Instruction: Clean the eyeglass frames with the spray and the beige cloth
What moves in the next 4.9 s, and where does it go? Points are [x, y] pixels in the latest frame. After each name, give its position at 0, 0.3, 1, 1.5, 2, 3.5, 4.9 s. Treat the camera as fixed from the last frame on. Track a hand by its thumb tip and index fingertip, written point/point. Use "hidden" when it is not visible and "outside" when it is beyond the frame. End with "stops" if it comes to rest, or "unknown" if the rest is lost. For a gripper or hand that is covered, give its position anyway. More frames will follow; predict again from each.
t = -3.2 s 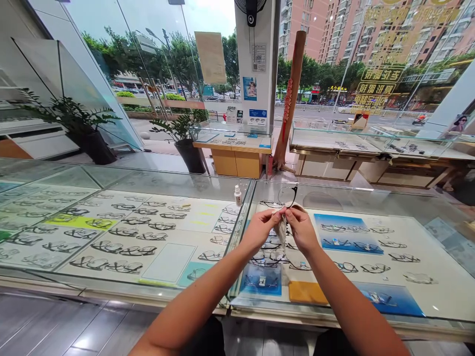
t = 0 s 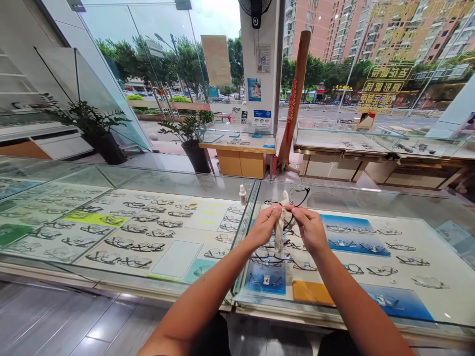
black half-rim eyeglasses: [292, 206] [297, 200] [296, 196] [305, 190] [305, 187] [287, 161] [284, 157]
beige cleaning cloth: [281, 223] [271, 208] [242, 189] hidden hidden [245, 171] [244, 171]
left hand: [283, 207]/[289, 214] [257, 187]/[265, 197] [257, 191]/[261, 191] [298, 199]/[287, 161] [295, 196]/[287, 166] [277, 171]/[261, 151] [273, 167]/[254, 150]
right hand: [292, 209]/[287, 207] [305, 202]/[297, 200] [307, 198]/[304, 205] [307, 187]/[307, 201] [307, 186]/[307, 203] [303, 172]/[317, 154] [300, 172]/[310, 153]

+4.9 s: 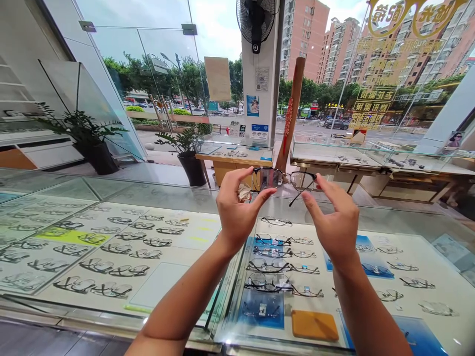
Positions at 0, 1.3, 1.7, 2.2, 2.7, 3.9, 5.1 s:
beige cleaning cloth: [244, 194] [247, 191] [248, 191] [246, 191] [246, 190] [248, 195] [255, 191]
left hand: [275, 189]/[255, 171] [275, 189]/[260, 172] [275, 189]/[261, 174] [275, 189]/[257, 173] [276, 189]/[256, 168] [273, 191]/[255, 167] [279, 193]/[266, 171]
right hand: [303, 195]/[312, 175] [307, 194]/[321, 174] [308, 193]/[321, 175] [307, 194]/[316, 176] [307, 195]/[320, 174] [324, 187]/[322, 179] [325, 186]/[324, 182]

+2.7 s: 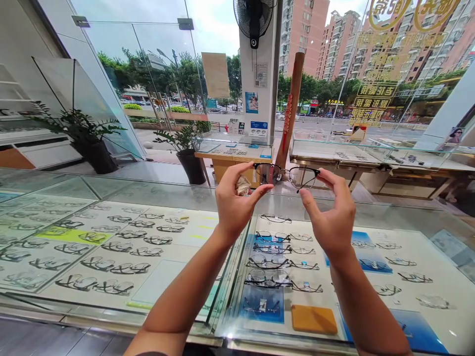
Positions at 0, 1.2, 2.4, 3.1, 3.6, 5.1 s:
black half-rim eyeglasses: [286, 175] [286, 177] [291, 183] [291, 196] [291, 196] [281, 185]
beige cleaning cloth: [243, 187] [246, 192] [253, 188] [258, 192] [261, 194] [263, 209]
left hand: [274, 186]/[254, 165] [271, 188]/[252, 163] [277, 190]/[264, 168] [283, 203]/[279, 175] [285, 203]/[278, 178] [288, 196]/[285, 200]
right hand: [305, 191]/[318, 170] [322, 184]/[320, 175] [323, 183]/[322, 178] [296, 198]/[294, 201] [296, 197]/[294, 202] [285, 197]/[281, 197]

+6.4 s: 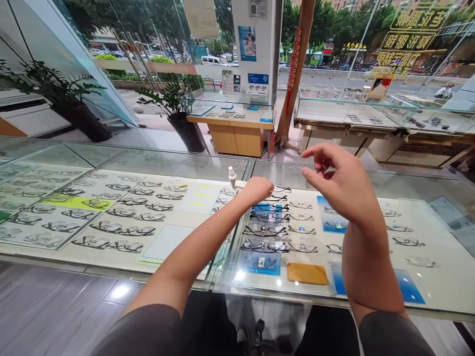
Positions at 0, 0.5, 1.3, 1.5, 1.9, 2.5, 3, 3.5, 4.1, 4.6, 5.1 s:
black half-rim eyeglasses: [278, 191] [279, 190] [279, 190] [280, 183] [278, 155] [281, 153] [280, 151] [282, 155] [272, 162] [268, 163] [266, 156]
beige cleaning cloth: [240, 184] [244, 182] [244, 185] [243, 184] [259, 181] [257, 194] [255, 194] [255, 188] [246, 167] [243, 168] [238, 166]
left hand: [268, 193]/[267, 195] [274, 185]/[272, 186] [272, 185]/[271, 189] [274, 180]/[273, 183] [278, 158]/[275, 160] [282, 156]/[276, 158] [280, 156]/[274, 157] [283, 160]/[276, 164] [272, 162]/[265, 170] [272, 165]/[265, 173] [271, 156]/[263, 165]
right hand: [305, 170]/[302, 162] [325, 176]/[299, 157] [314, 181]/[284, 175] [312, 178]/[286, 174] [321, 173]/[301, 170] [316, 172]/[296, 169] [299, 164]/[295, 164] [292, 164]/[293, 171] [339, 141]/[336, 144] [290, 169]/[279, 161] [293, 169]/[286, 164]

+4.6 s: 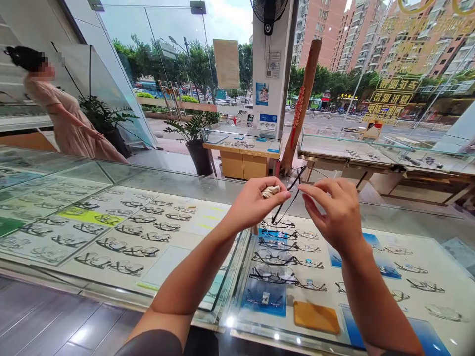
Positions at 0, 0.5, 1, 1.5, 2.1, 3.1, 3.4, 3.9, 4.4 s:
black half-rim eyeglasses: [289, 191] [287, 185] [269, 161] [297, 187] [298, 189] [305, 241] [308, 290] [342, 317] [367, 327]
beige cleaning cloth: [269, 194] [275, 191] [272, 191] [285, 200] [283, 214] hidden hidden outside [190, 284]
left hand: [293, 193]/[286, 199] [293, 186]/[284, 192] [275, 166]/[271, 172] [300, 190]/[294, 194] [302, 192]/[294, 197] [294, 257]/[304, 248] [310, 307]/[312, 298] [235, 236]/[236, 238] [224, 231]/[218, 221]
right hand: [307, 196]/[298, 189] [308, 197]/[302, 192] [309, 203]/[310, 204] [295, 206]/[292, 192] [296, 200]/[294, 193] [299, 247]/[298, 236] [313, 300]/[308, 278] [347, 324]/[337, 310] [370, 333]/[359, 323]

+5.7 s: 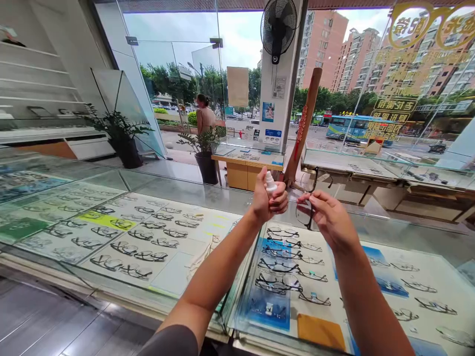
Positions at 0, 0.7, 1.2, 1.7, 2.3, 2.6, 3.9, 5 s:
black half-rim eyeglasses: [308, 198] [296, 206] [311, 200] [314, 198] [319, 195] [318, 197] [310, 205] [307, 205]
beige cleaning cloth: [203, 255] [203, 255] [203, 255] [203, 255] [203, 255] hidden [208, 251] [230, 267]
small white spray bottle: [271, 186] [280, 191] [283, 196] [290, 203] [294, 200] [243, 187] [197, 222] [197, 222]
left hand: [263, 163]/[272, 196] [288, 182]/[279, 203] [297, 187]/[286, 209] [305, 197]/[288, 214] [300, 192]/[290, 212] [249, 191]/[250, 189] [210, 249]/[210, 243] [238, 221]/[230, 230]
right hand: [311, 197]/[310, 202] [297, 203]/[296, 210] [312, 194]/[311, 199] [314, 193]/[313, 196] [318, 192]/[315, 196] [318, 195]/[315, 198] [311, 202]/[310, 207] [308, 206]/[307, 210]

